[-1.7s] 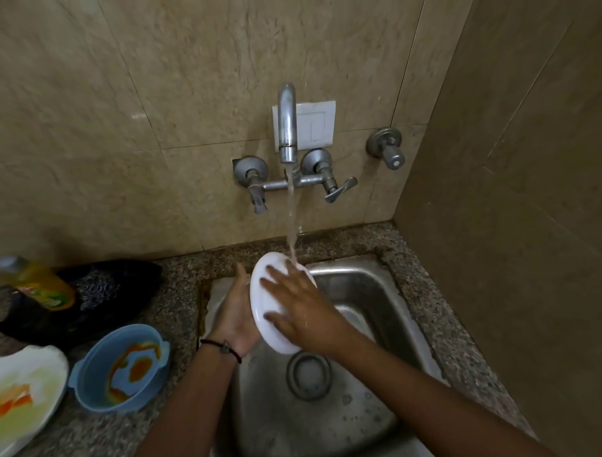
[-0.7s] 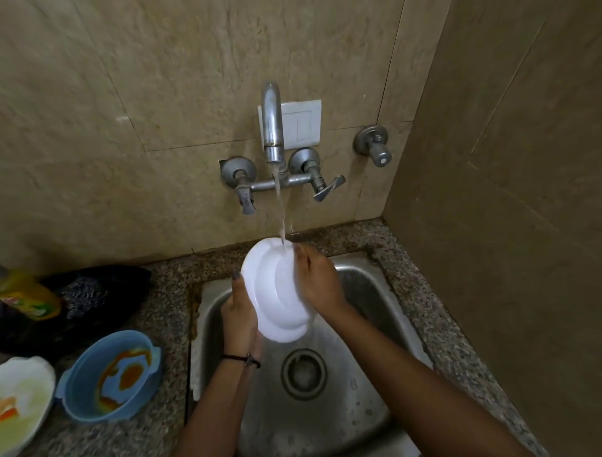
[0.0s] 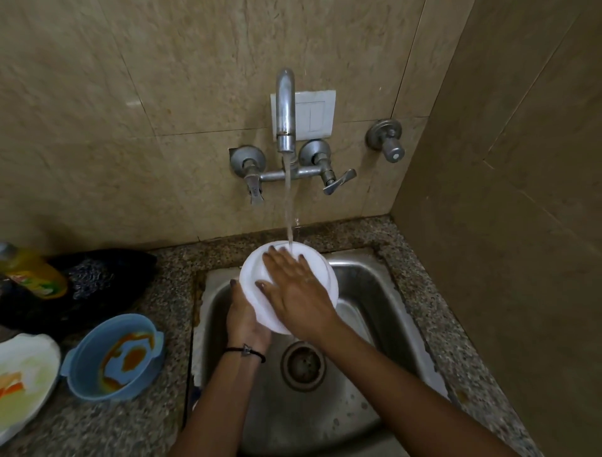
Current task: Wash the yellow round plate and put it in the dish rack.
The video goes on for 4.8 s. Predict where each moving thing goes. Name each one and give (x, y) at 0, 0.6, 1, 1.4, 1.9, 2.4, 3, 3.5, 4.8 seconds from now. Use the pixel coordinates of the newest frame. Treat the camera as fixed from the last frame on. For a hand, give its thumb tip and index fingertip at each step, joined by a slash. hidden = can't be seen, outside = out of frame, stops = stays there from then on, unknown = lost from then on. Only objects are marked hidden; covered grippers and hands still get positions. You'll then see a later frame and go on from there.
yellow-rimmed round plate with white underside: (288, 285) (287, 284) (279, 272) (288, 268) (296, 284) (306, 267) (298, 284) (282, 276) (299, 300)
left hand: (239, 277)/(259, 276) (240, 264)/(267, 269) (228, 265)/(253, 256) (252, 272)/(259, 258) (253, 262)/(288, 275) (256, 262)/(287, 264) (254, 269)/(276, 267) (234, 271)/(257, 265) (263, 284)/(272, 281)
right hand: (258, 281)/(266, 249) (266, 275)/(263, 260) (315, 252)/(313, 245) (331, 272)/(335, 260) (309, 305)/(288, 295) (265, 293)/(258, 267) (290, 271)/(298, 239) (268, 309)/(268, 311) (283, 308)/(290, 273)

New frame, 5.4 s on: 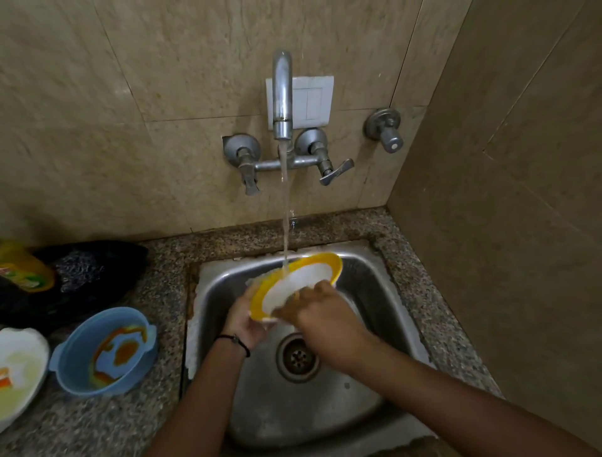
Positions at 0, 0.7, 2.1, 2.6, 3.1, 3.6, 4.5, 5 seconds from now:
yellow-rimmed round plate with white underside: (295, 285) (290, 255) (305, 296) outside outside outside outside outside
left hand: (264, 281)/(280, 283) (244, 251)/(256, 244) (267, 326)/(265, 312) outside outside outside outside outside
right hand: (295, 326)/(281, 321) (329, 167)/(328, 174) (345, 287)/(335, 283) outside outside outside outside outside

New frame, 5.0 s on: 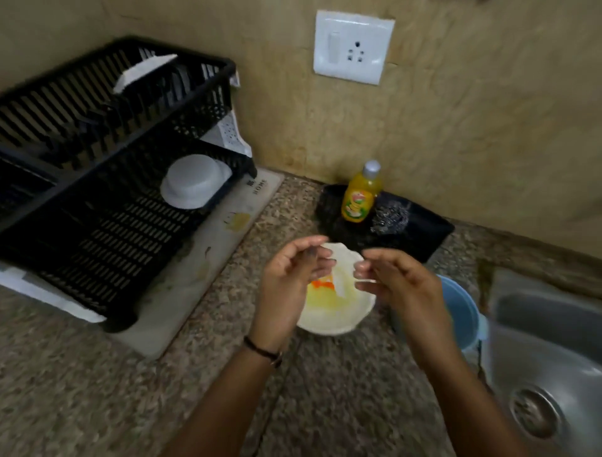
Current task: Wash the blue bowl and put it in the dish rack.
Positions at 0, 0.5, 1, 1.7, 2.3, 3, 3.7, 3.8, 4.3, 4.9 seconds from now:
blue bowl with handles: (456, 316) (434, 318) outside outside outside outside outside outside outside outside
left hand: (315, 249)/(325, 241) (413, 327)/(405, 301) outside outside outside outside outside outside outside outside
right hand: (375, 261)/(364, 257) (459, 328)/(456, 325) outside outside outside outside outside outside outside outside

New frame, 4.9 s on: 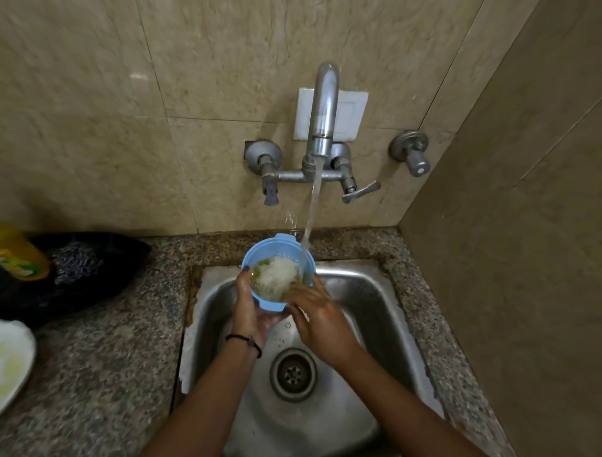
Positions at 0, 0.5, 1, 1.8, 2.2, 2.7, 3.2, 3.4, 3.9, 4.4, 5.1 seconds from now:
blue bowl with handles: (277, 272) (291, 273) (295, 284) (289, 334) (318, 325) (298, 280) (288, 287) (298, 294) (291, 286) (302, 280) (308, 304)
left hand: (255, 269)/(278, 271) (282, 272)/(281, 275) (280, 282)/(280, 276) (278, 304)/(292, 312) (294, 289)/(307, 297) (276, 276)/(289, 276) (269, 278)/(284, 279) (275, 285)/(287, 282) (270, 250)/(302, 267) (284, 264)/(298, 268) (293, 289)/(305, 283)
right hand: (296, 306)/(285, 299) (283, 302)/(274, 294) (304, 304)/(300, 285) (284, 333)/(287, 315) (343, 296)/(331, 302) (294, 304)/(283, 273) (290, 265)/(293, 255) (307, 257)/(300, 276) (295, 295)/(288, 267) (298, 290)/(294, 264) (317, 273)/(308, 290)

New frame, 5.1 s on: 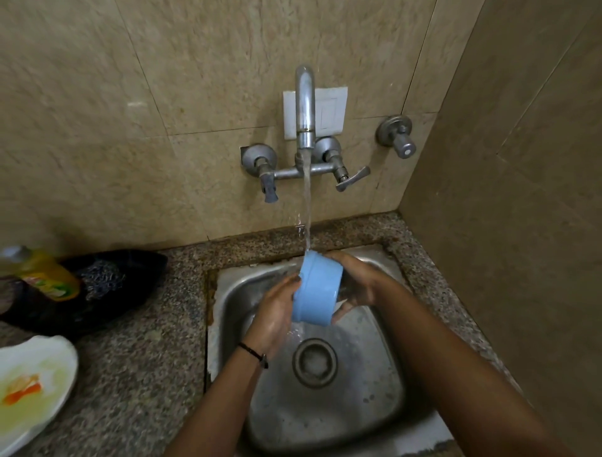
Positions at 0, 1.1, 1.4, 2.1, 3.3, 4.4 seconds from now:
blue bowl with handles: (317, 288) (300, 276) (302, 275) (318, 253) (307, 280) (304, 290)
left hand: (301, 275)/(311, 269) (288, 256)/(300, 260) (266, 250)/(286, 253) (290, 248)/(309, 250) (280, 262)/(293, 262) (281, 271)/(292, 276)
right hand: (322, 259)/(315, 277) (297, 274)/(300, 248) (301, 241)/(297, 244) (304, 274)/(289, 269) (296, 241)/(307, 243) (310, 307)/(303, 293)

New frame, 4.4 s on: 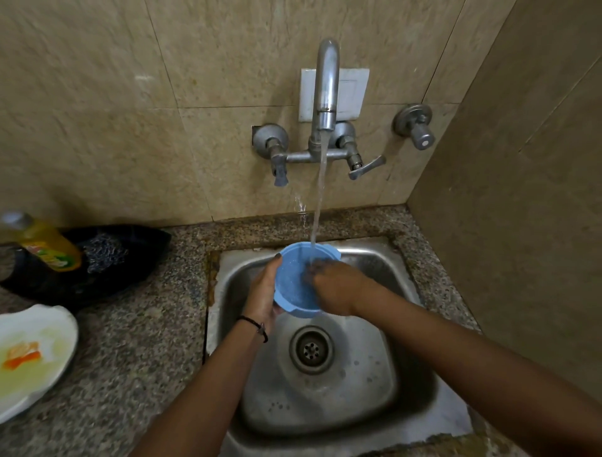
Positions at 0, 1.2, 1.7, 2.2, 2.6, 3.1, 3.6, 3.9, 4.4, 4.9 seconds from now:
blue bowl with handles: (308, 278) (307, 283) (331, 270) (313, 262) (299, 242) (316, 256) (306, 258) (306, 242) (334, 258) (330, 255)
left hand: (286, 257)/(296, 262) (287, 254)/(300, 245) (322, 228)/(326, 237) (310, 243)/(318, 237) (284, 230)/(287, 223) (314, 270)/(315, 260) (292, 288)/(306, 296) (294, 275)/(298, 274) (317, 225)/(324, 231) (299, 229)/(310, 237)
right hand: (313, 295)/(307, 281) (307, 296)/(297, 291) (348, 234)/(335, 240) (318, 231)/(313, 225) (302, 239)/(312, 220) (334, 271)/(349, 228) (308, 298)/(305, 280) (319, 275)/(311, 275) (365, 233)/(351, 241) (349, 165)/(356, 166)

